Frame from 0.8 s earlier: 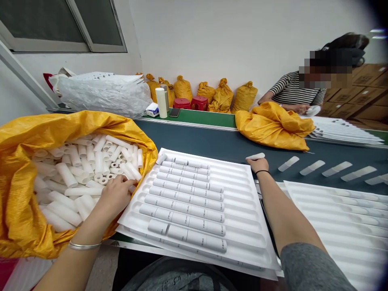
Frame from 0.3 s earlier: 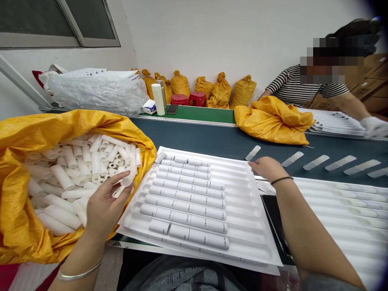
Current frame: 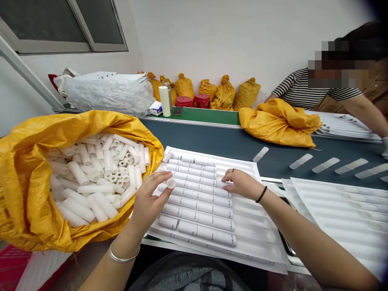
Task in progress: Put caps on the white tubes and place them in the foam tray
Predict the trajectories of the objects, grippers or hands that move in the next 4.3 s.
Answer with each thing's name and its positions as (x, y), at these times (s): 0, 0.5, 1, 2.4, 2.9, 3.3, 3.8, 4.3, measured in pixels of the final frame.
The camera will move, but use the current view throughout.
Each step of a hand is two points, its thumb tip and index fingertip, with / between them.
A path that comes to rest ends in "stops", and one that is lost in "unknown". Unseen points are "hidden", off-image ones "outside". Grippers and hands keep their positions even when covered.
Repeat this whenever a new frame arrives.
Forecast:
translucent white cap: (169, 184) (160, 193) hidden hidden (269, 164) stops
white printed tube: (223, 183) (221, 184) hidden hidden (264, 168) stops
translucent white cap: hidden hidden hidden (129, 191) (156, 188) (169, 187) (186, 194) (191, 204)
white printed tube: hidden hidden hidden hidden (224, 192) (224, 193) (212, 198) (209, 205)
left hand: (171, 188)/(171, 175) (159, 184)/(160, 174) (185, 209)/(184, 194) (132, 193)/(128, 194) (155, 196)/(154, 185) (159, 195)/(152, 177) (179, 208)/(176, 196) (182, 219)/(188, 204)
right hand: (225, 187)/(223, 185) (226, 185)/(226, 181) (218, 203)/(207, 193) unknown

